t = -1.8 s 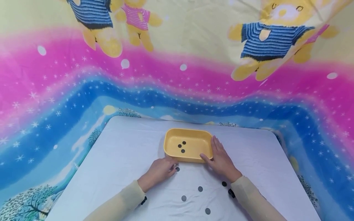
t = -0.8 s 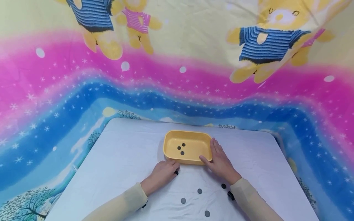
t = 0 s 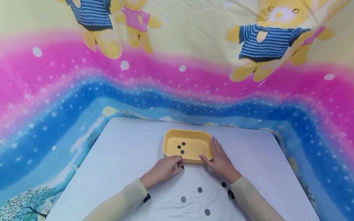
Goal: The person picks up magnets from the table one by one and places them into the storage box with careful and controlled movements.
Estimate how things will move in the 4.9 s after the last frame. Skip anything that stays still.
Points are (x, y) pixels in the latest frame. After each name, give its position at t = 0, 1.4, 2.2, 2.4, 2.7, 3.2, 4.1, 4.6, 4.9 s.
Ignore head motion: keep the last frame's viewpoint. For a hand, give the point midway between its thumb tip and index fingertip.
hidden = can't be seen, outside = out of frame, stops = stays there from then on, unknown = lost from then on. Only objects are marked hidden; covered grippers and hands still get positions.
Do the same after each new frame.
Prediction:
dark round magnet: (182, 167) (187, 144) stops
left hand: (184, 168) (190, 145) (192, 143) (192, 144) (192, 144) (192, 145) (180, 136) (173, 140) (173, 144)

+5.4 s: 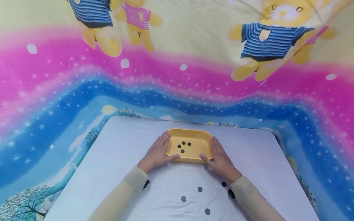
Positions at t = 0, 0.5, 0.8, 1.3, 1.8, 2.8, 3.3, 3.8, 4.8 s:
dark round magnet: (183, 199) (183, 199) (183, 199) (183, 199) (183, 199) (183, 199) (184, 199) (184, 201) (193, 161)

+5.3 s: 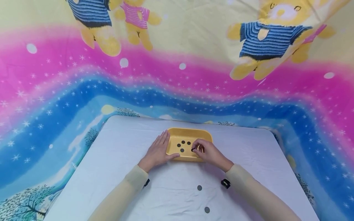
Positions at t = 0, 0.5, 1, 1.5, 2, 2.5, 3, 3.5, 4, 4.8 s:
right hand: (194, 151) (192, 151) (190, 151) (189, 152) (189, 152) (189, 150) (193, 149) (198, 157) (200, 169) (200, 185)

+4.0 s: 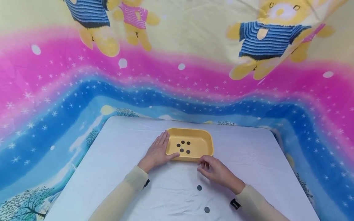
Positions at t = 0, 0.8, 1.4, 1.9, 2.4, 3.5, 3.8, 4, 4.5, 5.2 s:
dark round magnet: (199, 188) (199, 188) (199, 188) (199, 187) (198, 188) (197, 178) (197, 169) (198, 165) (198, 155) (195, 149)
right hand: (200, 169) (200, 186) (200, 188) (201, 190) (200, 190) (199, 180) (200, 171) (200, 167) (200, 157) (197, 151)

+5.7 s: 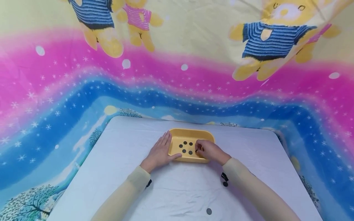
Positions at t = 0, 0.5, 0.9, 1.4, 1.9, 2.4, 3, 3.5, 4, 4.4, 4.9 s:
right hand: (198, 152) (197, 152) (197, 152) (197, 152) (196, 150) (198, 148) (207, 149) (217, 154) (222, 164) (224, 173) (225, 180)

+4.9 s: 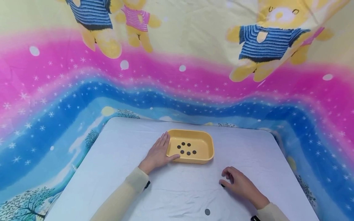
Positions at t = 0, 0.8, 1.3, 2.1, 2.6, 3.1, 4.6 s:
dark round magnet: (223, 185) (223, 185) (224, 183) (223, 183) (221, 182) (218, 174) (199, 146)
right hand: (223, 180) (224, 184) (225, 185) (224, 185) (222, 184) (220, 176) (201, 147)

